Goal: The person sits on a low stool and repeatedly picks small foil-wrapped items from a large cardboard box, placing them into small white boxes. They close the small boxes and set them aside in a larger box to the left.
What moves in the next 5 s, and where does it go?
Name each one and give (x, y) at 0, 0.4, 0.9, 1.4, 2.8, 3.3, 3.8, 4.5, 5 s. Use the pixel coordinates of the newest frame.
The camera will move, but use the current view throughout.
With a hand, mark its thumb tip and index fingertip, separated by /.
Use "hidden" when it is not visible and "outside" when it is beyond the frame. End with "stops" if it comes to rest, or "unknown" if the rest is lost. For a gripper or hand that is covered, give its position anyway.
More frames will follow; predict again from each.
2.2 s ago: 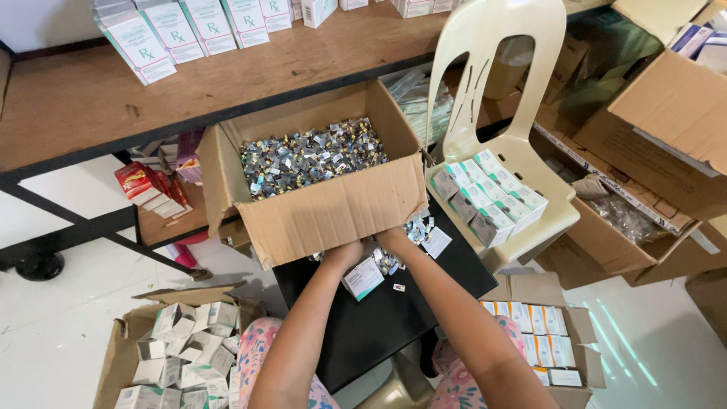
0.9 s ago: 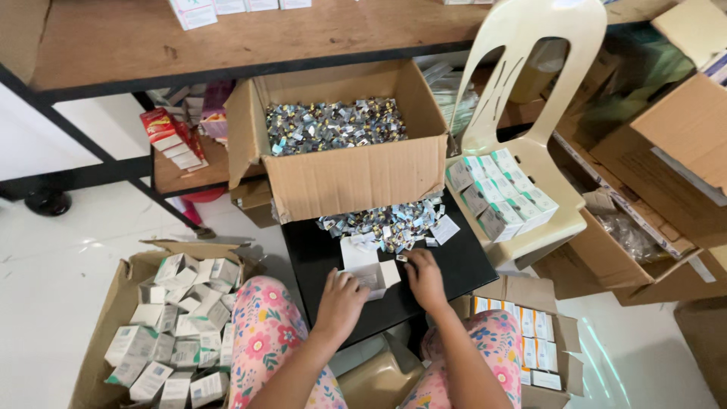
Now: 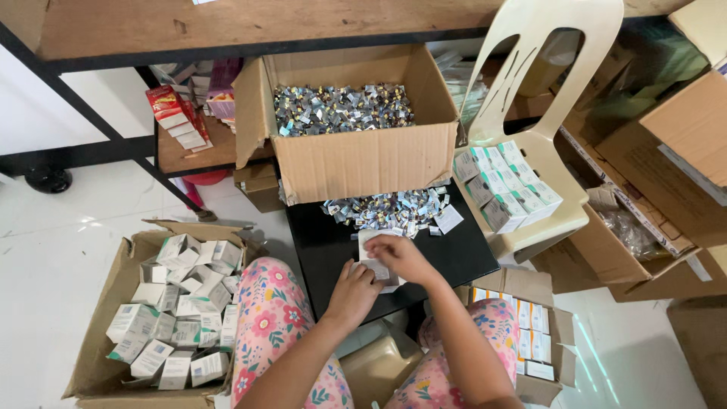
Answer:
small white medicine box: (379, 267) (382, 270) (383, 272) (379, 277) (379, 277) (379, 277) (379, 277) (379, 276) (385, 290)
left hand: (371, 292)/(378, 288) (373, 290)/(377, 288) (387, 302)/(383, 285) (359, 244)/(364, 236) (378, 275)/(381, 257) (347, 251)/(349, 236) (348, 252)/(347, 239) (370, 272)/(367, 256) (368, 278)/(367, 277)
right hand: (381, 248)/(371, 243) (411, 225)/(407, 218) (406, 245)/(405, 240) (413, 253)/(414, 243) (410, 259)/(410, 245) (413, 255)/(413, 252) (401, 267)/(400, 262) (394, 270)/(391, 255) (383, 285)/(383, 278)

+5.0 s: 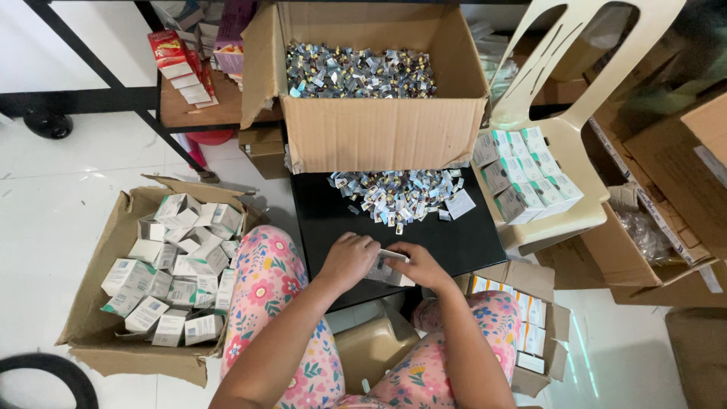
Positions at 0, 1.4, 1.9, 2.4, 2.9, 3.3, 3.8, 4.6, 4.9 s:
small foil-wrapped capsule: hidden (370, 205) (359, 208) (388, 246) hidden hidden hidden hidden hidden
small foil-wrapped capsule: hidden hidden hidden hidden (374, 209) (365, 209) (384, 228) hidden hidden
left hand: (372, 254)/(371, 254) (372, 217)/(377, 210) (363, 204)/(363, 203) (381, 246)/(384, 241) (371, 223)/(381, 213) (368, 211)/(366, 204) (382, 232)/(382, 224) (372, 353)/(387, 351) (362, 338)/(379, 338)
right hand: (388, 263)/(388, 255) (409, 215)/(408, 207) (390, 261)/(397, 240) (395, 256)/(396, 245) (398, 221)/(397, 216) (403, 223)/(401, 219) (389, 234)/(389, 227) (398, 250)/(388, 246) (408, 234)/(400, 231)

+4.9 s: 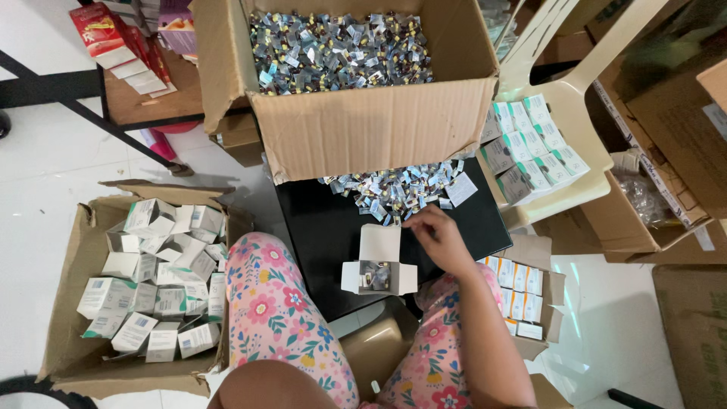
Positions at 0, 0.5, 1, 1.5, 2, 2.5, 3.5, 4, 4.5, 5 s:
small foil-wrapped capsule: hidden hidden hidden (353, 182) (359, 209) (370, 220) (388, 262) (384, 264) hidden hidden
left hand: outside (380, 199)/(378, 185) (374, 211)/(379, 193) (359, 191)/(355, 173) (368, 221)/(366, 200) (371, 235)/(371, 212) (391, 280)/(398, 263) (382, 277)/(389, 258) (378, 287)/(386, 268) (369, 293)/(373, 275)
right hand: (415, 229)/(406, 226) (412, 200)/(414, 180) (407, 196)/(407, 187) (412, 198)/(415, 191) (428, 210)/(429, 203) (406, 268)/(406, 257) (397, 275)/(404, 261) (397, 284)/(395, 273) (394, 254)/(396, 241) (400, 275)/(403, 266)

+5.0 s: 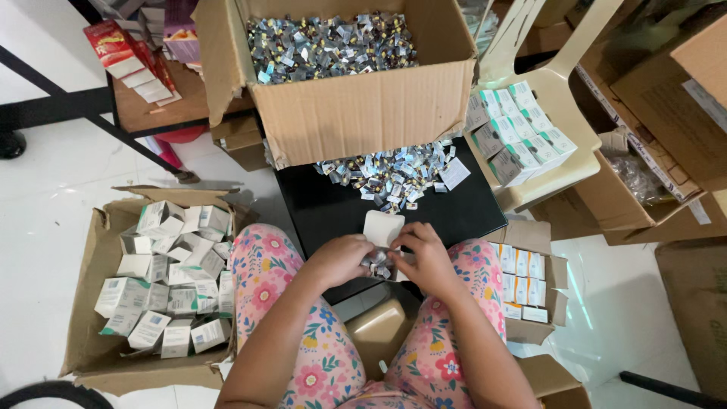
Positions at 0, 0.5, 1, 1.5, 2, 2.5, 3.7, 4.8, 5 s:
small white medicine box: (381, 257) (378, 251) (373, 247) (372, 241) stops
bunch of foil-wrapped capsules: hidden hidden hidden hidden hidden hidden (381, 201) (353, 217) (354, 219)
left hand: (367, 276)/(369, 259) (367, 266)/(365, 251) (361, 239)/(364, 234) (362, 229)/(359, 226) (390, 175)/(389, 167) (382, 164)/(379, 164) (379, 199)/(382, 199) (353, 202)/(357, 203) (354, 202)/(358, 204)
right hand: (394, 255)/(396, 246) (388, 244)/(387, 226) (386, 240)/(383, 225) (403, 197)/(410, 181) (407, 186)/(408, 171) (414, 178)/(418, 168) (421, 179)/(420, 177) (373, 233)/(374, 228) (368, 234)/(366, 229)

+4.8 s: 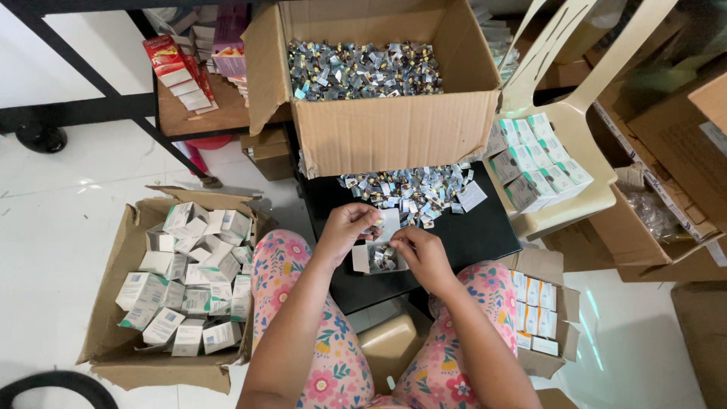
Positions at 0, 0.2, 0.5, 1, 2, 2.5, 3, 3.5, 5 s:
bunch of foil-wrapped capsules: (374, 228) (374, 230) (383, 231) (384, 233) (389, 238) (387, 244) (392, 238) (395, 236) hidden
left hand: (375, 214)/(378, 216) (376, 214)/(379, 216) (383, 217)/(388, 221) (385, 219)/(386, 218) (390, 231)/(392, 233) (393, 238)/(387, 241) (389, 246)/(389, 242) (390, 244)/(398, 234) (420, 196)/(418, 194)
right hand: (393, 245)/(394, 240) (389, 245)/(386, 240) (384, 247)/(390, 242) (386, 248)/(396, 247) (398, 240)/(402, 241) (405, 243)/(406, 238) (406, 242)/(399, 234) (406, 237)/(405, 233) (440, 206)/(442, 203)

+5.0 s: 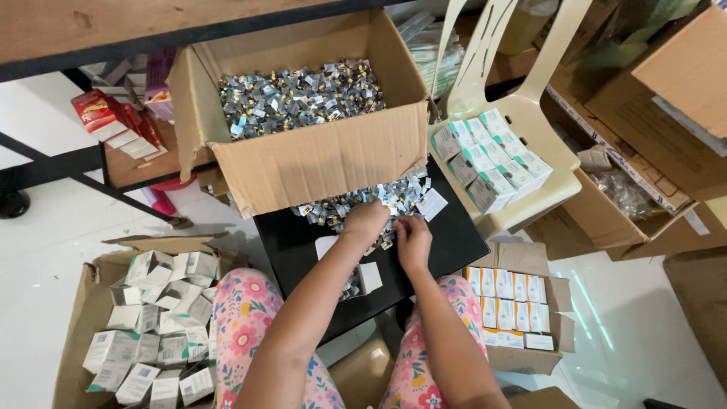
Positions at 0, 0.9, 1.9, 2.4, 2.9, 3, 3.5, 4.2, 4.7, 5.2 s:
small foil-wrapped capsule: hidden hidden (378, 218) (346, 265) (335, 273) hidden hidden hidden hidden hidden
small foil-wrapped capsule: hidden hidden hidden hidden hidden hidden (374, 221) (383, 216) (339, 281) hidden
left hand: (378, 215)/(376, 213) (344, 272)/(337, 271) (377, 231)/(373, 223) (348, 276)/(338, 272) (331, 279)/(331, 268) (327, 263)/(326, 254) (359, 212)/(359, 214) (379, 213)/(376, 211) (336, 283)/(336, 278) (330, 272)/(330, 266)
right hand: (397, 224)/(400, 220) (371, 252)/(374, 248) (400, 231)/(402, 229) (351, 274)/(353, 269) (382, 248)/(384, 246) (386, 241)/(388, 235) (374, 226)/(375, 216) (394, 219)/(387, 210) (364, 269)/(361, 249) (362, 271)/(359, 256)

